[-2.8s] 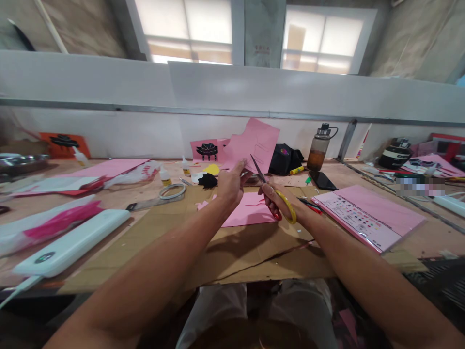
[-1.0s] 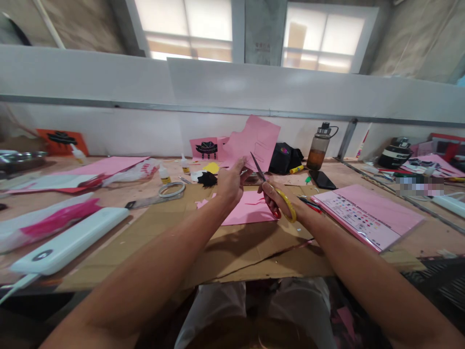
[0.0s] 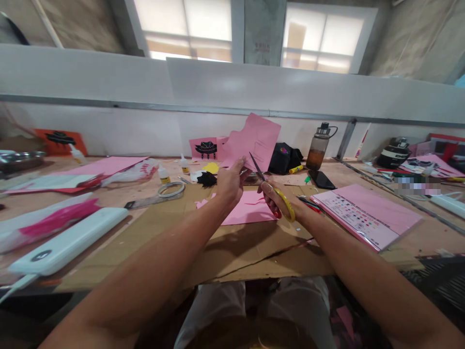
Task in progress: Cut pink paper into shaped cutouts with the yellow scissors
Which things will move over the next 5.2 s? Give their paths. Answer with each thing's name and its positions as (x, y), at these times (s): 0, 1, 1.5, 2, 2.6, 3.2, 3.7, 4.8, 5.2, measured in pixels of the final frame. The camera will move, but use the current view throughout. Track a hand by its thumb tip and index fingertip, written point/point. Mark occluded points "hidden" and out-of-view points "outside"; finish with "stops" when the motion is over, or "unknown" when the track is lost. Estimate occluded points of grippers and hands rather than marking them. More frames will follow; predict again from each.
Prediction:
pink paper sheet with traced outlines: (254, 142) (255, 142) (260, 143) (264, 140) (254, 156) (255, 155) (261, 147) (250, 161) (252, 161)

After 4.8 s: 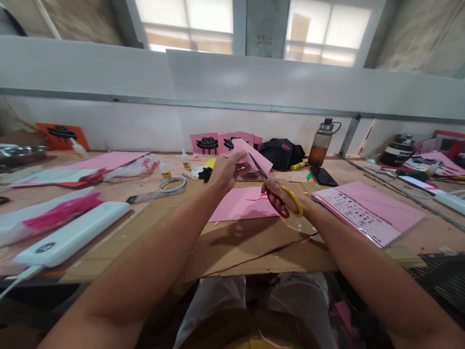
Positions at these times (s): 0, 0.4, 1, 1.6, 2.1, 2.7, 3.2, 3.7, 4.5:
pink paper sheet with traced outlines: (252, 156) (254, 156) (254, 158) (252, 160) (258, 159) (255, 163) (253, 166) (252, 168) (256, 168)
left hand: (249, 154)/(244, 155) (250, 155)/(245, 155) (252, 155)/(245, 155) (249, 155)/(242, 155) (250, 156)/(246, 155) (249, 157)/(244, 157) (249, 162)/(246, 161) stops
right hand: (264, 178)/(265, 195) (264, 180)/(264, 196) (264, 179)/(266, 195) (264, 180)/(266, 196) (263, 180)/(266, 197) (263, 182)/(264, 196) (261, 186)/(266, 197) stops

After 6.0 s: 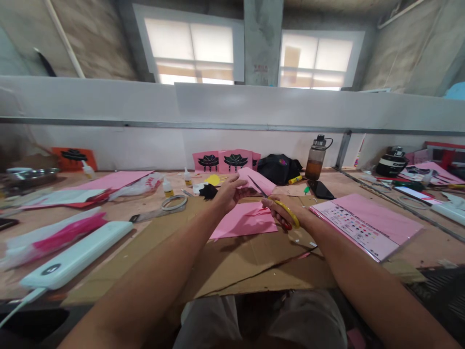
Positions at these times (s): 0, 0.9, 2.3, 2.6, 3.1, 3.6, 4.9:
left hand: (250, 185)/(241, 180) (252, 186)/(243, 179) (252, 190)/(247, 183) (252, 189)/(246, 182) (252, 185)/(247, 176) (253, 184)/(249, 172) (252, 184)/(249, 172)

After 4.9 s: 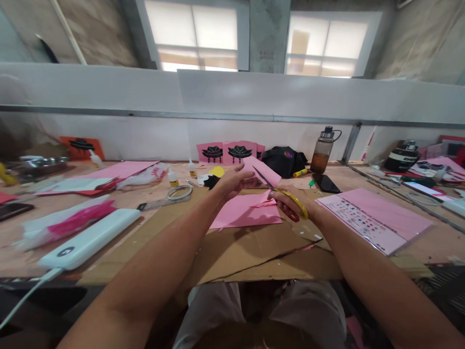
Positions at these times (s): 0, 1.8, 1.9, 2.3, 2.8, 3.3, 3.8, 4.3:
left hand: (257, 176)/(254, 164) (256, 178)/(254, 168) (257, 177)/(253, 168) (258, 177)/(254, 169) (258, 177)/(254, 169) (257, 177)/(253, 170) (258, 181)/(253, 175) (259, 181)/(255, 175)

